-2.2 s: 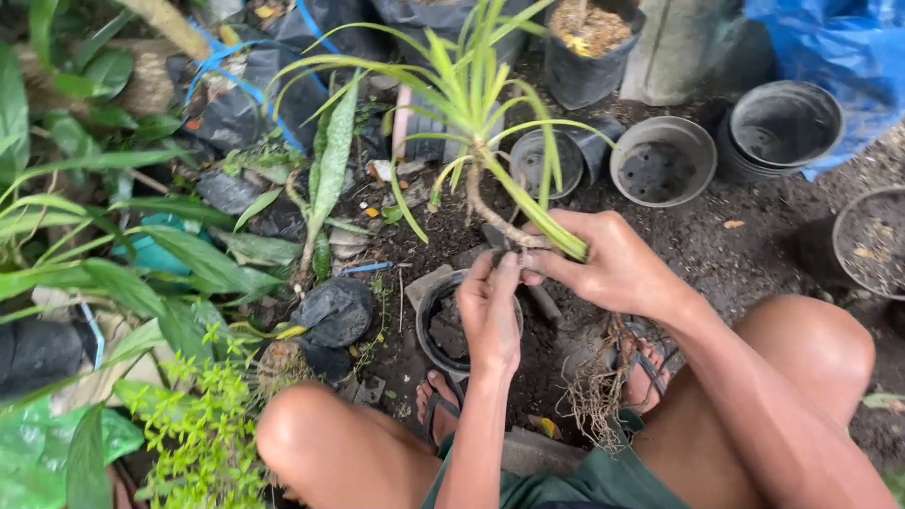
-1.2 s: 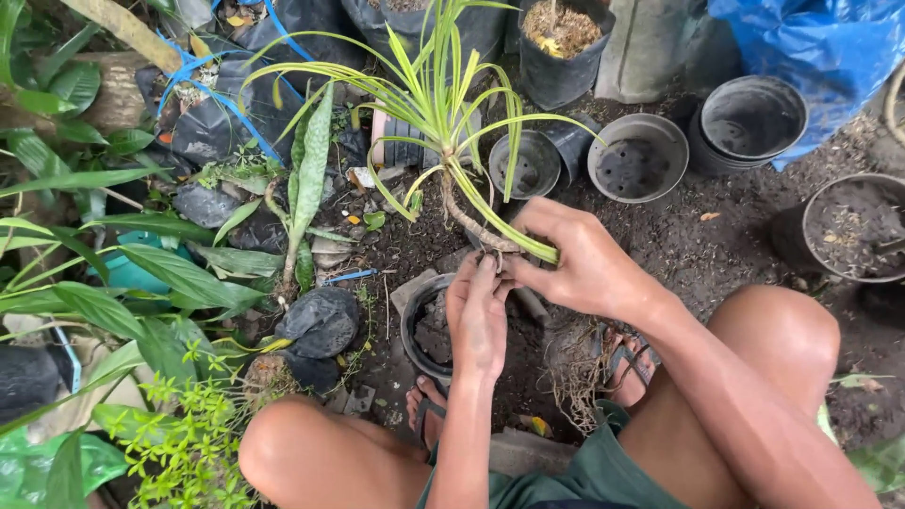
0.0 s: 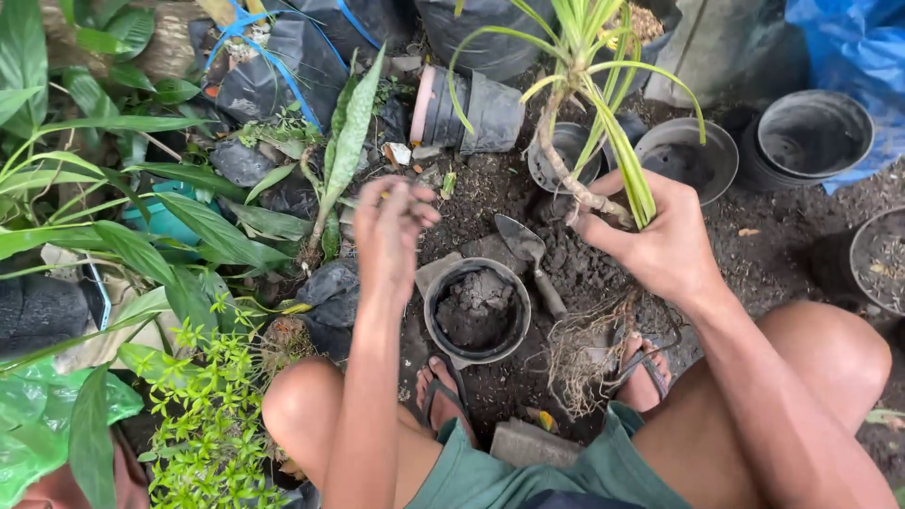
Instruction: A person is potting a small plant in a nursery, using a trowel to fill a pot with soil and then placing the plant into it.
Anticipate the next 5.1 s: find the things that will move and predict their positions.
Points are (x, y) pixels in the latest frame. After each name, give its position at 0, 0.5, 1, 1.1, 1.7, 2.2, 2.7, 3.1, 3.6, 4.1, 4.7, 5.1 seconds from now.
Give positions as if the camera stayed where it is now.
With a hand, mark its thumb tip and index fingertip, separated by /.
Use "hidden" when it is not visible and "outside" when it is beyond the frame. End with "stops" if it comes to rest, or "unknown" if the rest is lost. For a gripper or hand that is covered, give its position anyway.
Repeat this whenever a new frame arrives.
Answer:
small bare-rooted plant with long striped leaves: (583, 195) (558, 210) (561, 213) (560, 208) (551, 212) (482, 271) (590, 186) (678, 163) (798, 131) (802, 137) (762, 132) (770, 131)
large clump of dark soil: (477, 304) (477, 304) (477, 304) (477, 304) (477, 304) (477, 304) (483, 302) (471, 298) (516, 255) (587, 250) stops
left hand: (401, 183)/(405, 177) (522, 227)/(531, 229) (395, 181)/(395, 194) (329, 165)/(341, 177) (440, 211)/(470, 204) (486, 281)/(487, 275) (480, 319)/(475, 261) (459, 314)/(464, 268) (516, 276)/(501, 221) (474, 286)/(470, 280) (483, 301)/(478, 289) (489, 297)/(478, 298)
right hand: (580, 226)/(585, 207) (572, 244)/(571, 228) (573, 244)/(571, 228) (573, 244)/(572, 228) (562, 247)/(562, 231) (527, 301)/(531, 301) (590, 218)/(598, 211) (662, 180)/(679, 171) (765, 138)/(811, 135) (769, 137)/(814, 134) (729, 136)/(755, 133) (733, 134)/(752, 124)

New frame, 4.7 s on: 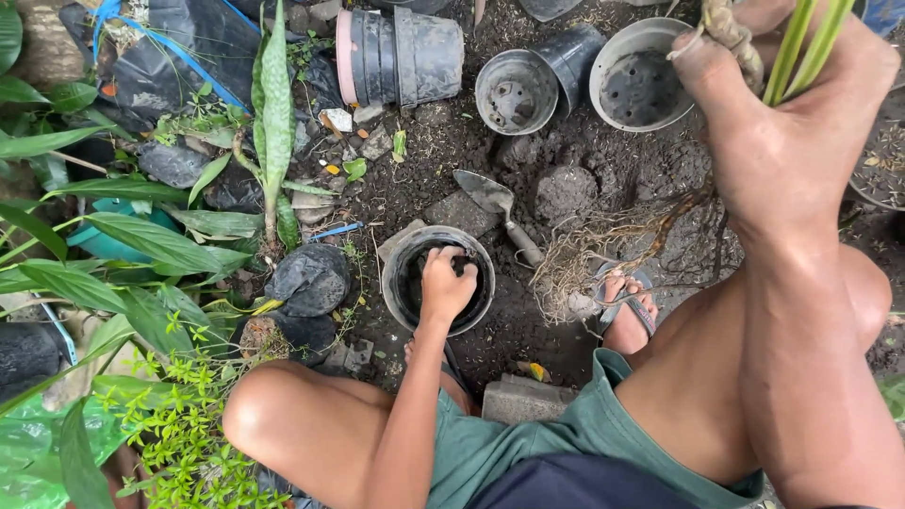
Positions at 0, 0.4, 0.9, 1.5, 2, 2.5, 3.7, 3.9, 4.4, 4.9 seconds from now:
small bare-rooted plant with long striped leaves: (731, 35) (737, 34) (720, 39) (712, 41) (724, 36) (644, 84) (556, 120) (558, 111) (572, 105) (612, 90)
left hand: (467, 266)/(462, 254) (473, 260)/(464, 262) (480, 257)/(474, 264) (469, 254)/(466, 255) (457, 253)/(455, 252) (449, 237)/(467, 250) (242, 225)/(248, 217) (292, 221)/(280, 210) (360, 233)/(355, 213) (457, 249)/(451, 233)
right hand: (691, 47)/(721, 38) (694, 44)/(716, 27) (674, 54)/(699, 45) (662, 55)/(688, 48) (671, 48)/(698, 35) (597, 117)/(630, 125) (528, 156)/(537, 158) (530, 154)/(541, 151) (548, 142)/(559, 143) (599, 133)/(609, 114)

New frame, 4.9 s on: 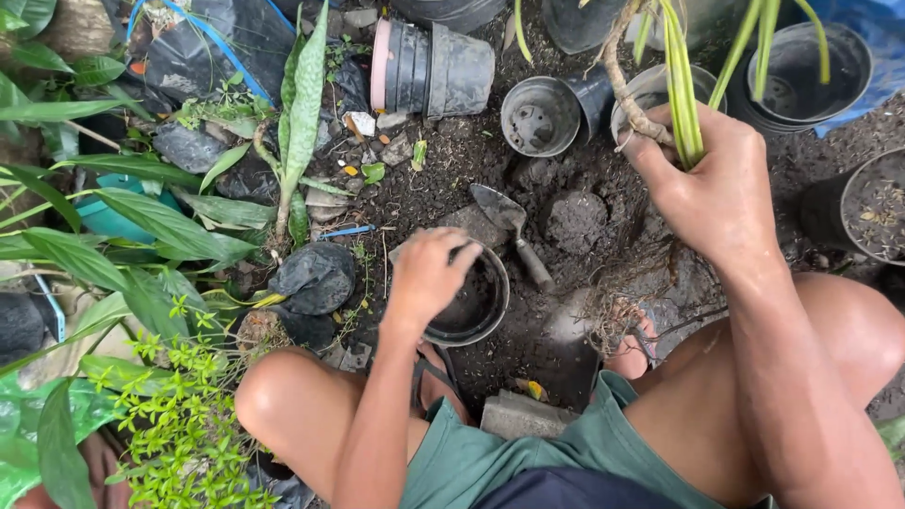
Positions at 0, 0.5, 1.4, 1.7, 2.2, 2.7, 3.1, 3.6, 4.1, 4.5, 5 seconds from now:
small bare-rooted plant with long striped leaves: (636, 116) (538, 86) (265, 184) stops
dark plastic pot with soil: (458, 294) (461, 281) (475, 278) (487, 290) (458, 276) (456, 276) (449, 294) stops
metal hand trowel: (513, 230) (513, 230) (513, 230) (513, 230) (524, 219) (527, 214) (492, 283) (452, 262) (455, 279) (440, 273) (451, 293)
left hand: (474, 249)/(469, 234) (433, 249)/(421, 251) (431, 251)/(428, 247) (447, 258)/(447, 250) (409, 266)/(405, 242) (407, 248)/(415, 240) (411, 245)/(414, 248) (413, 247)/(423, 242) (415, 244)/(423, 238) (422, 244)/(424, 239) (423, 246)/(416, 239)
right hand: (638, 149)/(648, 133) (506, 130)/(503, 97) (508, 272)/(521, 292) (509, 283)/(531, 273) (541, 255)/(554, 242) (531, 244)/(545, 229) (539, 321)/(528, 296) (488, 297)/(475, 266) (495, 313)/(479, 284) (481, 303)/(468, 277) (496, 320)/(475, 294)

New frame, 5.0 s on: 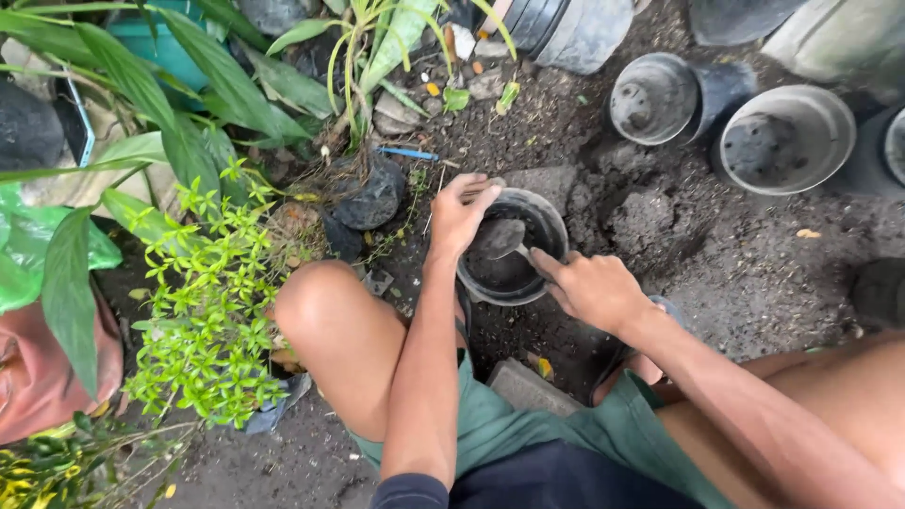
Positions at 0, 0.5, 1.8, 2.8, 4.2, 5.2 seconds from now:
dark plastic pot with soil: (509, 246) (519, 238) (520, 230) (534, 233) (522, 248) (509, 256)
metal hand trowel: (515, 245) (535, 210) (541, 206) (550, 209) (534, 244) (528, 252)
left hand: (503, 188)/(492, 179) (470, 202)/(472, 201) (489, 177)/(488, 184) (505, 183)/(498, 184) (516, 198)/(503, 196) (488, 203)/(476, 208)
right hand: (559, 285)/(542, 253) (578, 252)/(564, 227) (569, 249)/(561, 222) (576, 264)/(570, 235) (581, 296)/(560, 262) (579, 303)/(552, 266)

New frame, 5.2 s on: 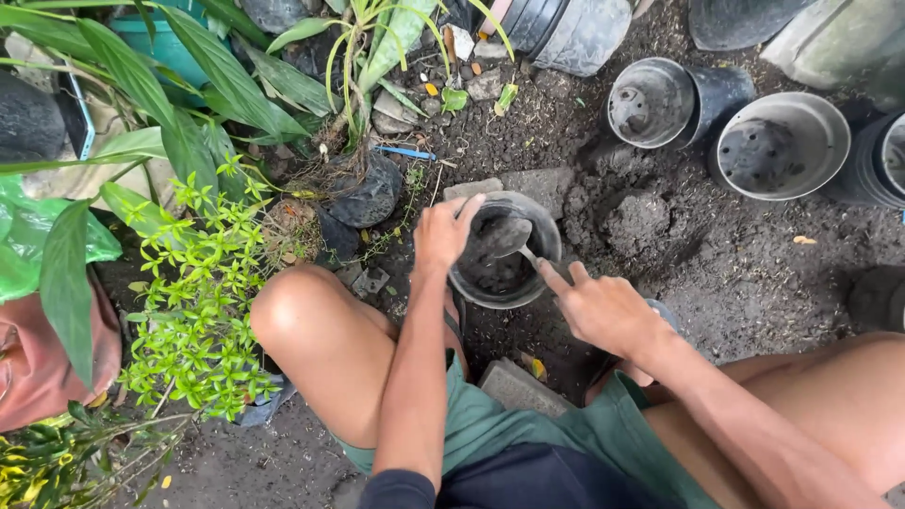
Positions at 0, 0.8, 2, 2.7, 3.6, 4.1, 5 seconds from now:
metal hand trowel: (519, 246) (513, 245) (500, 255) (522, 234) (542, 237) (517, 227) (515, 228)
left hand: (481, 197)/(470, 202) (487, 196)/(472, 207) (480, 198)/(477, 205) (466, 205)/(468, 210) (470, 208)/(465, 211) (475, 205)/(470, 210) (463, 209)/(465, 211)
right hand: (570, 297)/(544, 260) (546, 310)/(530, 269) (547, 304)/(522, 270) (553, 288)/(544, 254) (559, 279)/(561, 255) (544, 283)/(538, 249) (543, 280)/(538, 248)

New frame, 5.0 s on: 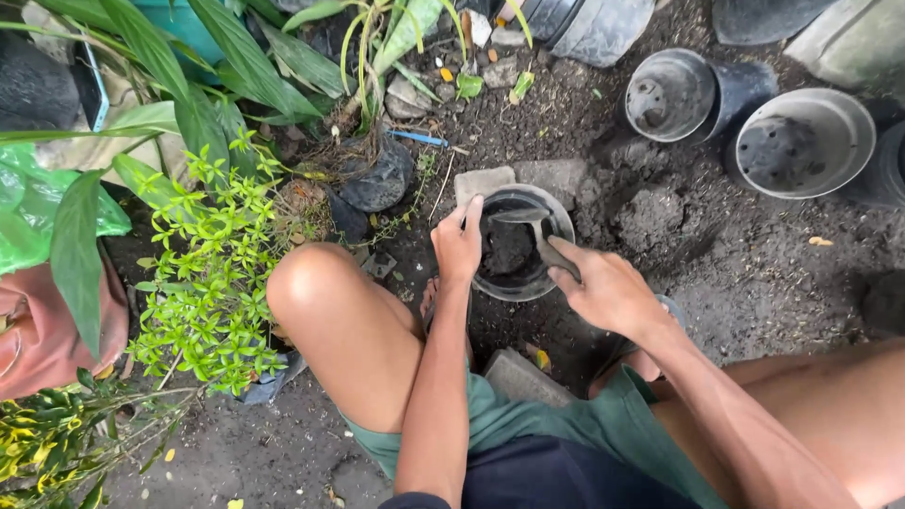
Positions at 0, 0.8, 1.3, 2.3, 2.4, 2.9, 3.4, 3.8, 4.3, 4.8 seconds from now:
metal hand trowel: (534, 222) (555, 238) (527, 210) (539, 222) (526, 220) (553, 234) (520, 213) (505, 260) (523, 223) (512, 246)
left hand: (481, 201)/(481, 204) (467, 205)/(455, 207) (467, 202)/(473, 202) (474, 208)/(476, 212) (476, 204)/(480, 211) (477, 197)/(479, 204) (465, 207)/(470, 208) (465, 205)/(469, 205) (464, 207)/(474, 202) (471, 196)/(479, 193)
right hand: (561, 275)/(557, 243) (574, 289)/(572, 257) (555, 254)/(543, 225) (558, 263)/(551, 237) (542, 270)/(532, 239) (571, 286)/(563, 253) (557, 261)/(544, 238) (538, 313)/(519, 278) (557, 257)/(544, 233) (567, 286)/(533, 259)

